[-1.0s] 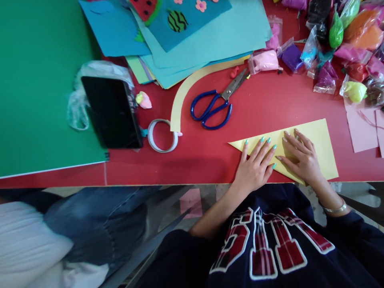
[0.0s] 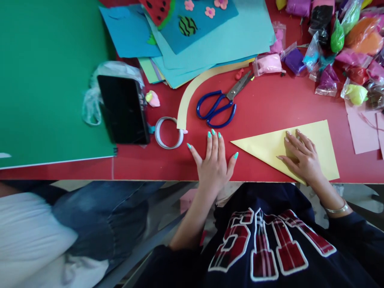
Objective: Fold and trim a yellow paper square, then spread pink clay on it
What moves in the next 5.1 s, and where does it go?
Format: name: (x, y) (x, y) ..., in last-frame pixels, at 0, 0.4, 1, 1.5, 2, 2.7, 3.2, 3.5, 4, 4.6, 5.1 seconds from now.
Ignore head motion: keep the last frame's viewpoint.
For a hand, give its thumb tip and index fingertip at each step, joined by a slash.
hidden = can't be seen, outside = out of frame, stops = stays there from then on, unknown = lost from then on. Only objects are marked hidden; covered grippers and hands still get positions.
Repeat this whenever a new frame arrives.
yellow paper sheet: (291, 150) (292, 144) (292, 140) (291, 140) (291, 140) (292, 140) (293, 141) (293, 142) (285, 161) stops
left hand: (239, 156)/(227, 133) (260, 160)/(260, 140) (277, 159)/(278, 141) (278, 160)/(277, 141) (287, 177)/(278, 149) (304, 207)/(308, 185) (248, 147)/(242, 126) (244, 146)/(236, 126) (271, 157)/(253, 132) (272, 165)/(269, 142) (273, 166)/(269, 142)
right hand: (281, 156)/(282, 139) (281, 149)/(284, 135) (282, 146)/(283, 130) (282, 146)/(283, 131) (282, 146)/(283, 131) (283, 144)/(284, 131) (282, 146)/(284, 132) (283, 149)/(287, 136) (282, 163)/(284, 141) (282, 157)/(285, 135) (282, 156)/(287, 134)

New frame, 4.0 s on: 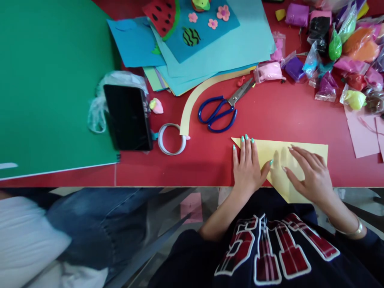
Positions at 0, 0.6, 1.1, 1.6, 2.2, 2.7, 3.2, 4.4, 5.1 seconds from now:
yellow paper sheet: (286, 166) (286, 164) (287, 164) (287, 164) (287, 163) (287, 165) (288, 165) (292, 150) (291, 150)
left hand: (272, 161)/(255, 138) (273, 170)/(270, 147) (275, 171)/(270, 147) (275, 170)/(270, 146) (258, 169)/(258, 149) (248, 163)/(252, 148) (253, 166)/(248, 145) (255, 141)/(256, 133) (267, 151)/(259, 135)
right hand: (284, 168)/(285, 146) (283, 161)/(286, 140) (283, 161)/(288, 139) (283, 160)/(287, 139) (283, 161)/(286, 140) (283, 161)/(286, 141) (283, 161)/(285, 142) (286, 144)/(288, 128) (286, 145)/(287, 126)

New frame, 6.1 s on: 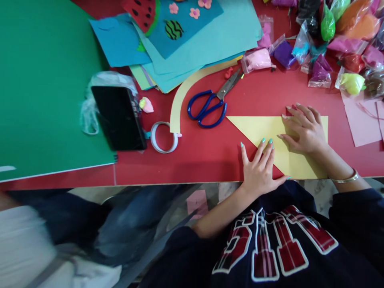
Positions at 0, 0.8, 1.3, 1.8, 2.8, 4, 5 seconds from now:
yellow paper sheet: (285, 142) (285, 141) (291, 160) (248, 114) (257, 164) (268, 145) (272, 156)
left hand: (288, 173)/(278, 147) (289, 201)/(295, 179) (277, 180)/(284, 173) (232, 138)/(227, 128) (246, 175)/(251, 154) (266, 149)/(267, 123) (282, 171)/(276, 151)
right hand: (279, 136)/(281, 119) (280, 136)/(281, 119) (368, 115)/(364, 100) (333, 159)/(351, 127) (262, 169)/(258, 155) (280, 137)/(266, 122) (268, 151)/(258, 129)

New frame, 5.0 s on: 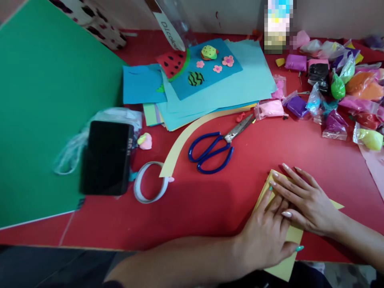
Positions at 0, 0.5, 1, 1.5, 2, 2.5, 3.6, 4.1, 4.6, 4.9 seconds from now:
yellow paper sheet: (287, 220) (284, 218) (285, 218) (284, 215) (284, 191) (251, 173) (255, 180) (261, 178) stops
left hand: (302, 245)/(290, 209) (300, 241)/(294, 216) (298, 259)/(297, 222) (294, 259)/(297, 221) (269, 197)/(270, 190) (288, 192)/(288, 161) (267, 204)/(280, 183) (283, 211)/(286, 179) (285, 212)/(287, 180) (287, 215)/(289, 180)
right hand: (282, 213)/(271, 182) (283, 226)/(268, 186) (278, 226)/(267, 185) (277, 227)/(265, 186) (286, 194)/(298, 166) (287, 213)/(274, 201) (290, 165)/(276, 154) (282, 171)/(279, 147) (284, 169)/(281, 148) (293, 145)/(288, 127)

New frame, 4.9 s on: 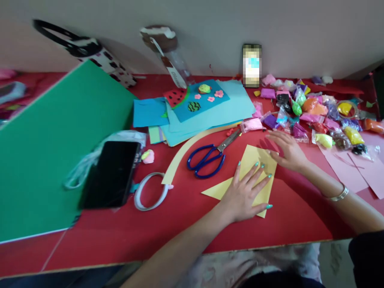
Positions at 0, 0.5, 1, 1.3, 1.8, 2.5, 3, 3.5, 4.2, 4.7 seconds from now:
right hand: (268, 147)/(264, 135) (245, 68)/(241, 47) (249, 88)/(246, 83) (256, 73)/(263, 69) (251, 70)/(257, 72) (250, 82)/(257, 79) (253, 69)/(257, 81) (252, 69)/(258, 81) (250, 74)/(258, 82) (246, 75)/(256, 81)

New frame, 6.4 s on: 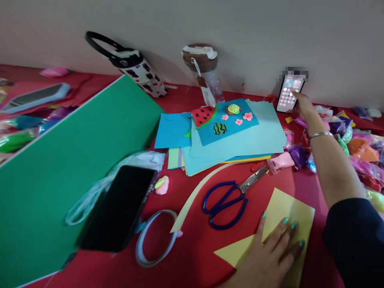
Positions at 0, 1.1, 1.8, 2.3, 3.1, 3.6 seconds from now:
left hand: (295, 275)/(301, 244) (294, 270)/(302, 245) (292, 268)/(300, 245) (293, 275)/(301, 245) outside/(301, 244) outside/(304, 243)

